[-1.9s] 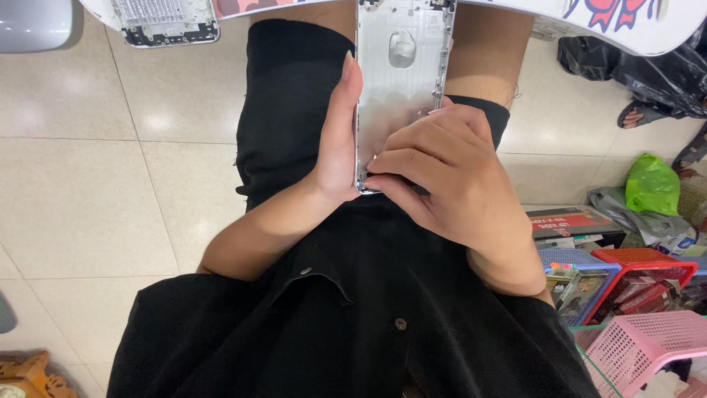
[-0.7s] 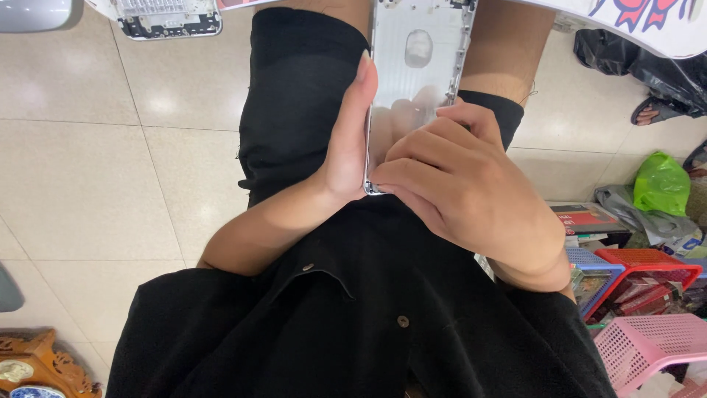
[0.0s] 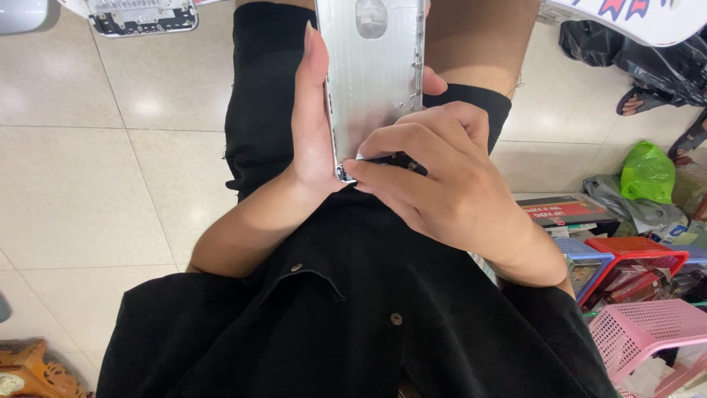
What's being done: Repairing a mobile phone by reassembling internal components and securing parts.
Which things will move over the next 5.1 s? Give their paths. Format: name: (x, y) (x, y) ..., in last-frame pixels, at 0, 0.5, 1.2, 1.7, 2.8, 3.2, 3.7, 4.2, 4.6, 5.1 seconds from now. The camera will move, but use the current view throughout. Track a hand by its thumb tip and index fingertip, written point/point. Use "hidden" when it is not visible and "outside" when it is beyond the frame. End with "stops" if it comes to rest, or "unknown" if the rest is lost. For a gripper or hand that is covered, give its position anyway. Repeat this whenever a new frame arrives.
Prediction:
silver phone back housing: (376, 64) (379, 68) (383, 75) (367, 52) outside outside outside stops
left hand: (294, 34)/(415, 31) (307, 44)/(414, 51) (313, 38)/(427, 24) (285, 2)/(427, 0) outside/(411, 14) outside (447, 21)/(442, 55) (426, 5)/(437, 24) (423, 8)/(433, 25) (434, 7)/(447, 4)
right hand: (366, 186)/(353, 169) (360, 187)/(364, 174) (366, 207)/(363, 178) (411, 187)/(447, 159) outside outside (524, 17)/(508, 31) outside outside outside

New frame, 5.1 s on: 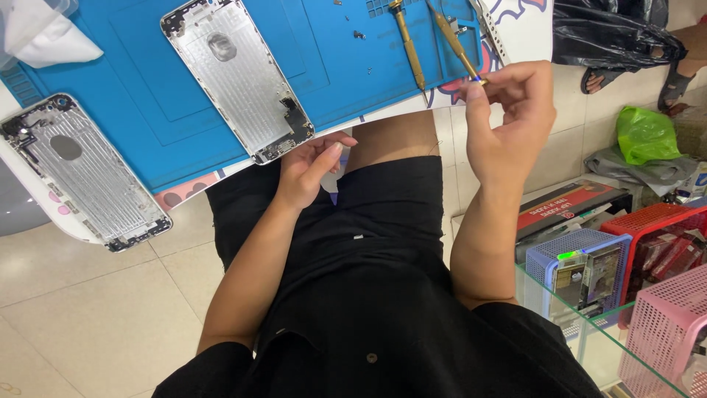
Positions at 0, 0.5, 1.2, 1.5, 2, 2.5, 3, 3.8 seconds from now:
gold screwdriver with blue collar: (454, 42) (474, 65) (437, 42) (417, 44) stops
gold screwdriver with black collar: (410, 48) (410, 48) (410, 48) (410, 48) (410, 48) (410, 48) (410, 48) (400, 27)
left hand: (336, 149)/(346, 139) (340, 151)/(351, 146) (345, 148)/(356, 143) (348, 148)/(358, 142) (347, 150)/(355, 129) (349, 151)/(355, 136) stops
right hand: (479, 80)/(494, 84) (493, 81)/(499, 67) (421, 89)/(421, 75) (403, 96)/(410, 81) (361, 116)/(369, 76) (385, 92)/(388, 66) (415, 53)/(417, 43) (402, 43)/(413, 33)

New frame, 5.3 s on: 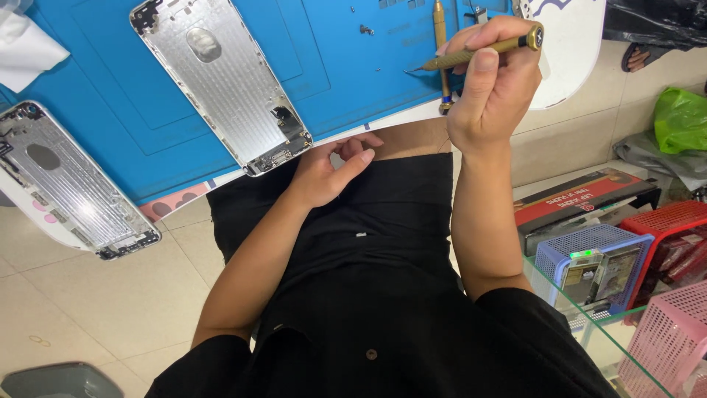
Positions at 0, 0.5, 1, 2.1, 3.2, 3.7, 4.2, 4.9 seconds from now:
gold screwdriver with black collar: (473, 54) (486, 156) (461, 248) (468, 270) (464, 260) (461, 264) (463, 280) (464, 274)
left hand: (370, 157)/(376, 146) (393, 216)/(380, 192) (398, 302)/(379, 278) (403, 300)/(380, 290) (392, 283)/(374, 283) (388, 291)/(374, 281) (391, 289)/(372, 280) (397, 301)/(369, 290)
right hand: (487, 52)/(479, 37) (526, 143)/(493, 146) (499, 252)/(461, 233) (495, 292)/(468, 252) (484, 278)/(459, 245) (484, 288)/(462, 247) (481, 311)/(467, 262) (493, 300)/(473, 253)

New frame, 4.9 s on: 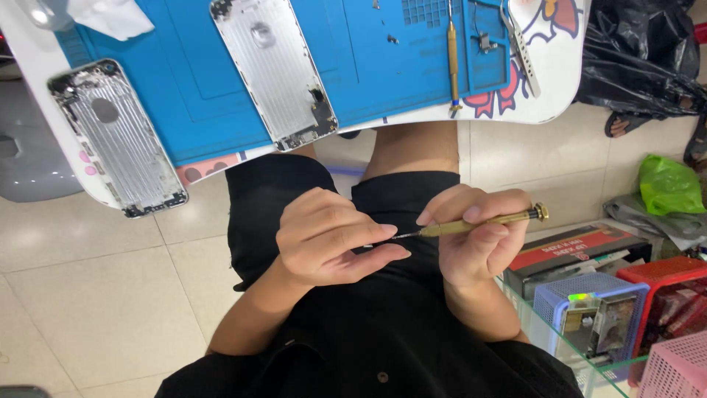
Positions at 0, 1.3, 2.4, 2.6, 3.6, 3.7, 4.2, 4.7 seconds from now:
gold screwdriver with black collar: (473, 224) (389, 106) (344, 117) (341, 120) (343, 84) stops
left hand: (411, 249)/(387, 228) (296, 145)/(287, 134) (280, 127)/(269, 109) (279, 128)/(270, 110) (288, 131)/(276, 122) (290, 131)/(276, 120) (294, 132)/(283, 131) (294, 132)/(281, 133)
right hand: (502, 235)/(481, 207) (355, 114)/(362, 108) (307, 115)/(315, 107) (306, 116)/(313, 111) (313, 100)/(320, 101) (314, 100)/(319, 101) (309, 100)/(315, 100) (309, 107)/(316, 103)

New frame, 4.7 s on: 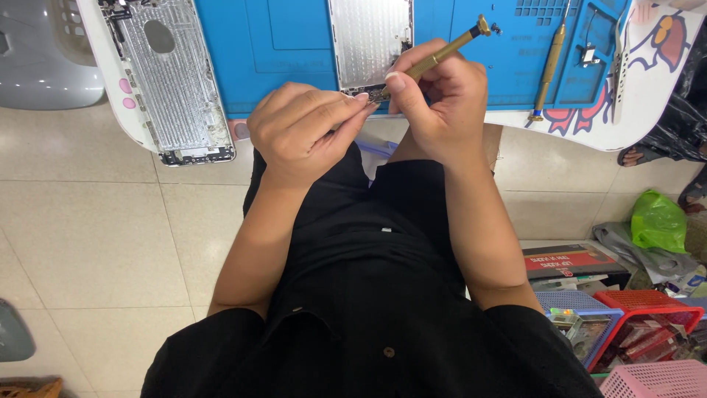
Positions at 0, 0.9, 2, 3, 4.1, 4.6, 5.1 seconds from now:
gold screwdriver with black collar: (432, 61) (434, 61) (439, 58) (422, 70) (419, 72) stops
left hand: (370, 101)/(360, 99) (368, 101)/(359, 102) (369, 109)/(356, 92) (368, 108)/(349, 61) stops
right hand: (391, 75)/(399, 73) (393, 74)/(399, 72) (395, 73)/(402, 70) (375, 73)/(390, 70) stops

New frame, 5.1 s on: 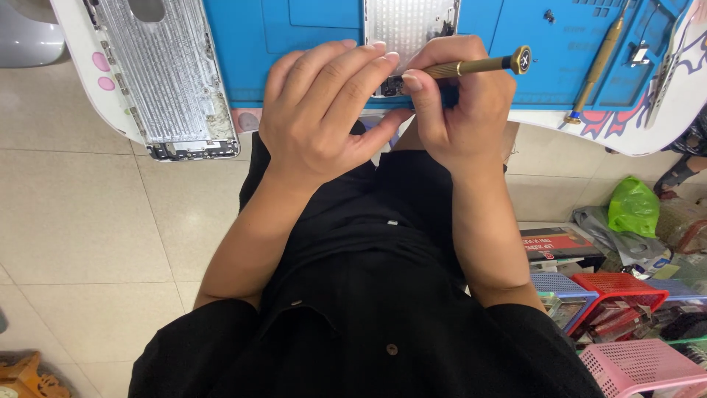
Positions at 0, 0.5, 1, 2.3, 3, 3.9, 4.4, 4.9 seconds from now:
gold screwdriver with black collar: (465, 69) (461, 69) (448, 72) (411, 97) hidden hidden (405, 121) (449, 118)
left hand: (399, 99)/(387, 53) (403, 102)/(385, 58) (384, 112)/(387, 67) (410, 114)/(403, 95) (348, 109)/(391, 56) (359, 84)/(383, 61) (365, 87)/(388, 67) (366, 96)/(391, 81)
right hand: (408, 67)/(425, 62) (403, 67)/(422, 64) (393, 73)/(414, 67) (403, 254)/(450, 102) (409, 126)/(423, 109) (419, 143)/(429, 109) (407, 123)/(430, 121) (425, 119)/(458, 116)

